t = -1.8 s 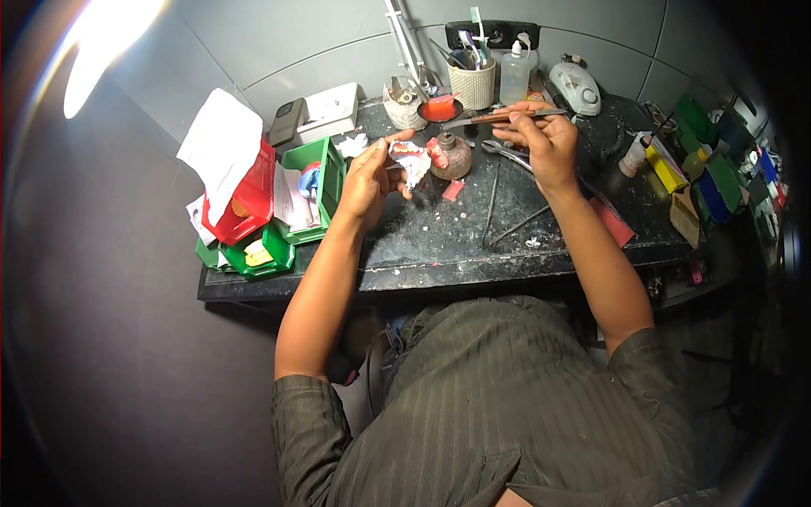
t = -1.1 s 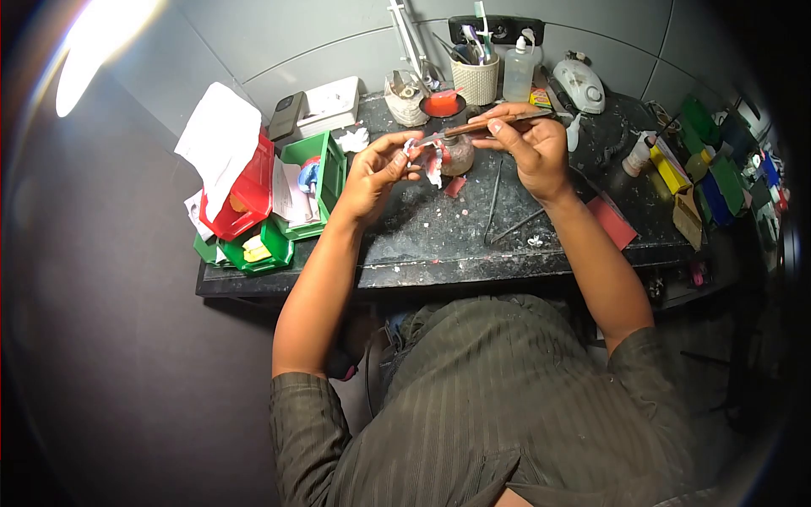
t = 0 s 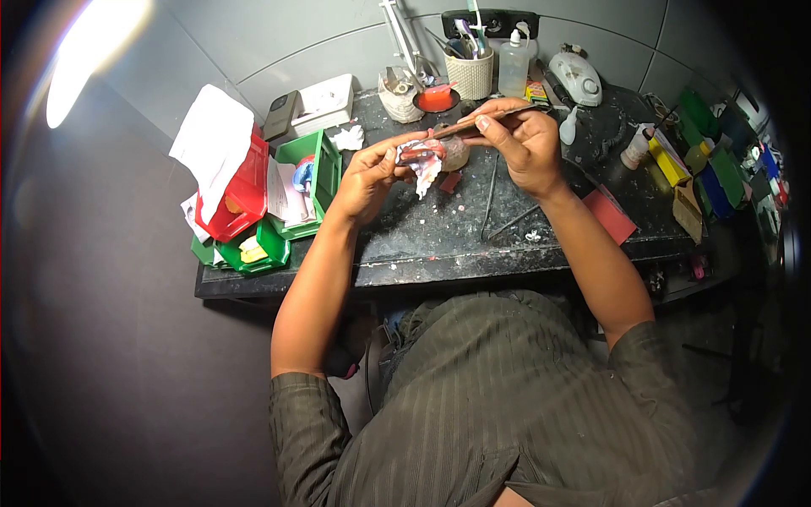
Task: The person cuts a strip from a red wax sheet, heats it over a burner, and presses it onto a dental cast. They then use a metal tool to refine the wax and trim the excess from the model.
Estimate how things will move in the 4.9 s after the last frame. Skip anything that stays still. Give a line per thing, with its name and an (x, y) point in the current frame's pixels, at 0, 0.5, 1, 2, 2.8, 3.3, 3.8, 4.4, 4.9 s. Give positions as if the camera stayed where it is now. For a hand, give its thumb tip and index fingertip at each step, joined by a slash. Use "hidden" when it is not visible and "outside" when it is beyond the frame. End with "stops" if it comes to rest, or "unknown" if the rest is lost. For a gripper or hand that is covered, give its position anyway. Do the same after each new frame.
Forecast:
white dental cast with pink wax: (422, 164) (418, 168) (414, 165) (392, 151) (387, 153) (408, 171) (415, 182) (423, 180) (424, 180)
wooden-handled wax knife: (469, 124) (467, 125) (473, 122) (508, 175) stops
flat metal scalpel: (597, 186) (597, 186) (597, 186) (600, 188) (612, 190) (638, 149) (533, 177) (468, 218) (467, 218)
left hand: (396, 151)/(425, 137) (387, 150)/(426, 144) (385, 142)/(422, 144) (400, 163)/(392, 133) (379, 161)/(392, 133) (417, 196)/(421, 161) (421, 204)/(423, 186) (424, 190)/(435, 183) (426, 190)/(435, 186)
right hand: (482, 121)/(475, 116) (480, 123)/(474, 118) (484, 120)/(480, 114) (596, 193)/(604, 183) (634, 210)/(630, 206) (622, 166)/(620, 164) (505, 173)/(497, 158) (441, 206)/(439, 192) (442, 206)/(439, 192)

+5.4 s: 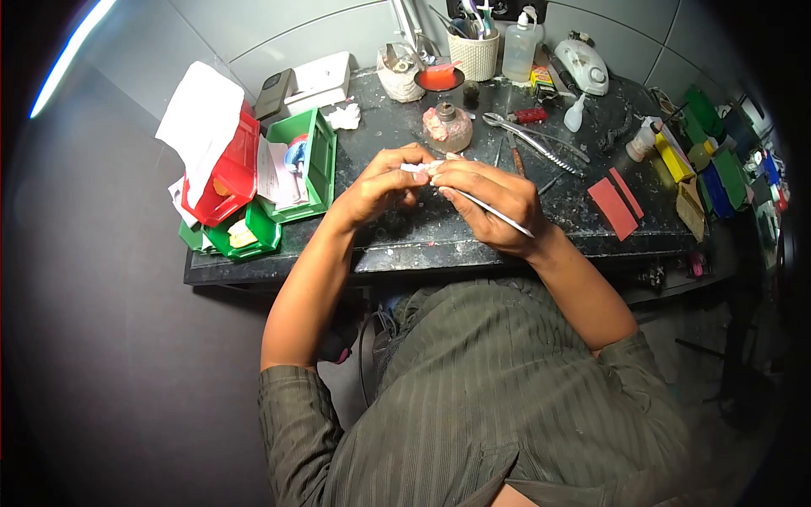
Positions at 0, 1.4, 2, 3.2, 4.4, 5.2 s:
white dental cast with pink wax: (423, 167) (429, 157) (428, 155) (421, 204) (430, 168) (430, 162)
left hand: (422, 176)/(435, 176) (430, 167)/(436, 154) (432, 170)/(436, 153) (384, 190)/(422, 195) (434, 182)/(444, 170) (437, 173)/(444, 162)
right hand: (450, 191)/(445, 178) (457, 180)/(453, 166) (456, 178)/(453, 166) (453, 208)/(444, 196) (458, 183)/(453, 163) (457, 190)/(453, 174)

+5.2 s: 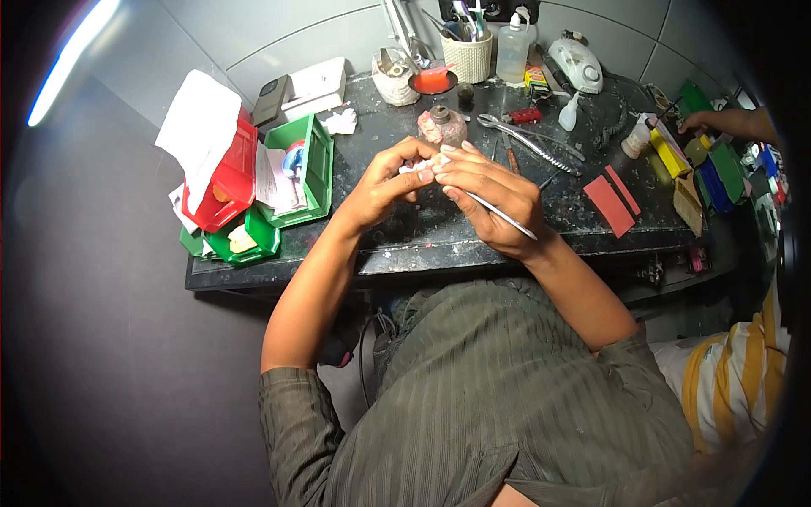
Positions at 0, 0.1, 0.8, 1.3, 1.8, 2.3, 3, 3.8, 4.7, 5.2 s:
flat metal scalpel: (489, 207) (489, 207) (488, 203) (520, 188) (489, 204) (486, 199) (493, 197) stops
left hand: (431, 176)/(439, 164) (432, 175)/(440, 164) (431, 172)/(440, 170) (430, 175)/(436, 151) (429, 184)/(433, 165) (432, 181)/(436, 161) (431, 177)/(437, 169) (434, 176)/(440, 164) (429, 174)/(437, 175) (426, 176)/(437, 180)
right hand: (452, 192)/(447, 176) (452, 192)/(447, 177) (453, 185)/(449, 169) (479, 168)/(473, 154) (455, 189)/(450, 172) (457, 183)/(452, 171) (461, 183)/(457, 172) (461, 182)/(457, 171) (463, 185)/(459, 173) (463, 189)/(461, 180)

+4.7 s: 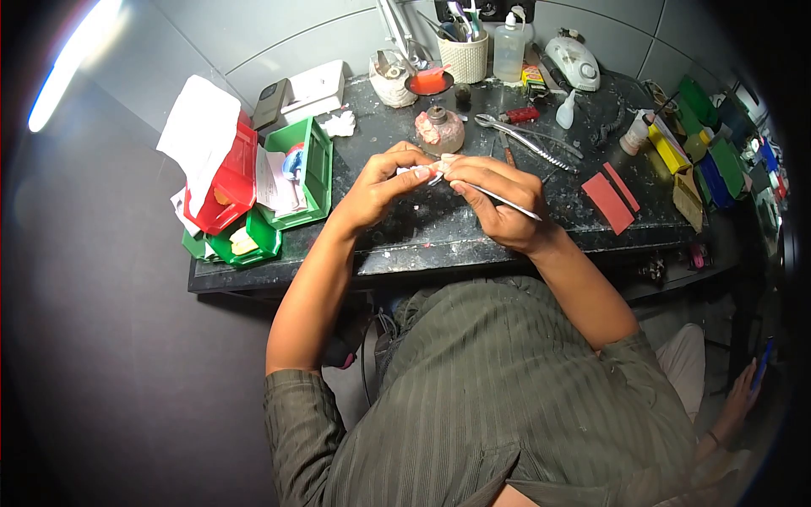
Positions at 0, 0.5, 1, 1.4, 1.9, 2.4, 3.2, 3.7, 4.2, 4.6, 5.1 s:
white dental cast with pink wax: (430, 171) (429, 179) (426, 193) (411, 216) (408, 215) (422, 196) (432, 200) (433, 198) (425, 175) stops
left hand: (426, 174)/(434, 175) (423, 176)/(434, 180) (418, 193)/(431, 196) (405, 210)/(424, 218) (407, 175)/(407, 217) (375, 141)/(426, 190) (397, 153)/(434, 194) (401, 152)/(433, 188) (432, 187)/(429, 171) stops
right hand: (459, 185)/(454, 173) (459, 189)/(457, 179) (459, 197)/(455, 189) (450, 218)/(446, 213) (453, 205)/(444, 198) (446, 195)/(441, 182) (447, 195)/(444, 184) (460, 175)/(456, 167) (466, 177)/(462, 157) (458, 189)/(457, 176) (458, 189)/(455, 177)

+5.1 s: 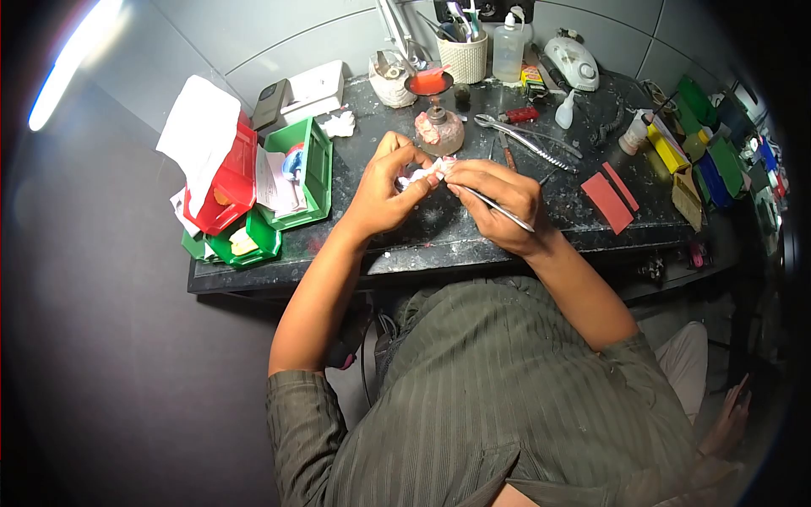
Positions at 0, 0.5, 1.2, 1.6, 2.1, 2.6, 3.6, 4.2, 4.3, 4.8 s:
flat metal scalpel: (488, 203) (485, 202) (488, 200) (489, 200) (491, 191) (487, 196) (498, 197) (502, 187) stops
left hand: (435, 183)/(430, 170) (431, 186)/(425, 173) (428, 185)/(427, 176) (428, 185)/(426, 180) (434, 185)/(425, 176) (433, 181)/(429, 172) (444, 186)/(433, 161) (451, 190)/(436, 156) stops
right hand: (459, 189)/(455, 177) (461, 189)/(455, 180) (456, 191)/(453, 180) (458, 192)/(455, 180) (463, 179)/(462, 171) (457, 185)/(458, 176) (461, 178)/(465, 167) (467, 168)/(468, 160) stops

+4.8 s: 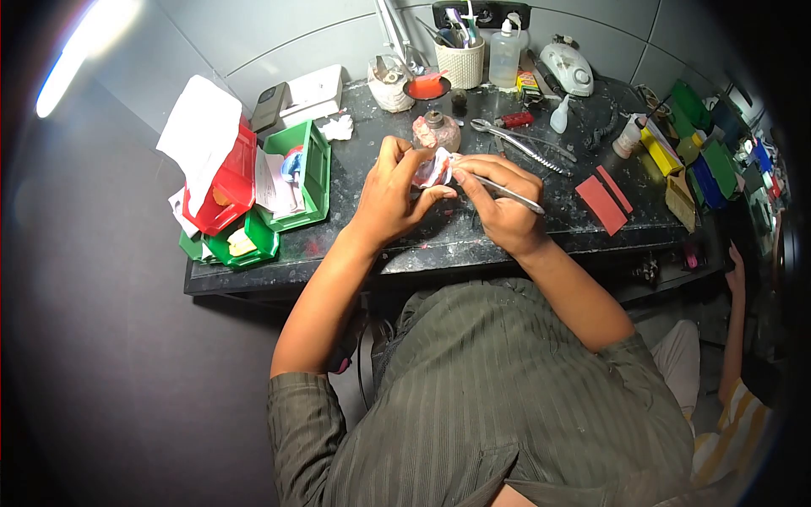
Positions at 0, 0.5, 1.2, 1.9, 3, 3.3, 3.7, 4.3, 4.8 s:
white dental cast with pink wax: (435, 169) (434, 167) (426, 160) (432, 176) (436, 180) (436, 179) (435, 182) (434, 186) (431, 201)
flat metal scalpel: (499, 189) (510, 175) (526, 147) (492, 180) (483, 202) (480, 205) (480, 209) (482, 208) (479, 213)
left hand: (451, 194)/(432, 156) (451, 191)/(430, 153) (411, 150)/(432, 152) (446, 191)/(438, 166) (437, 180)/(446, 166) (439, 180)/(445, 167) (434, 179)/(442, 169) (436, 180)/(445, 170) (436, 181)/(449, 177)
right hand: (463, 173)/(462, 166) (468, 167)/(466, 162) (503, 146)/(498, 150) (463, 174)/(458, 163) (455, 189)/(452, 178) (455, 189)/(452, 179) (458, 195)/(453, 180) (455, 192)/(450, 181) (462, 197)/(450, 182)

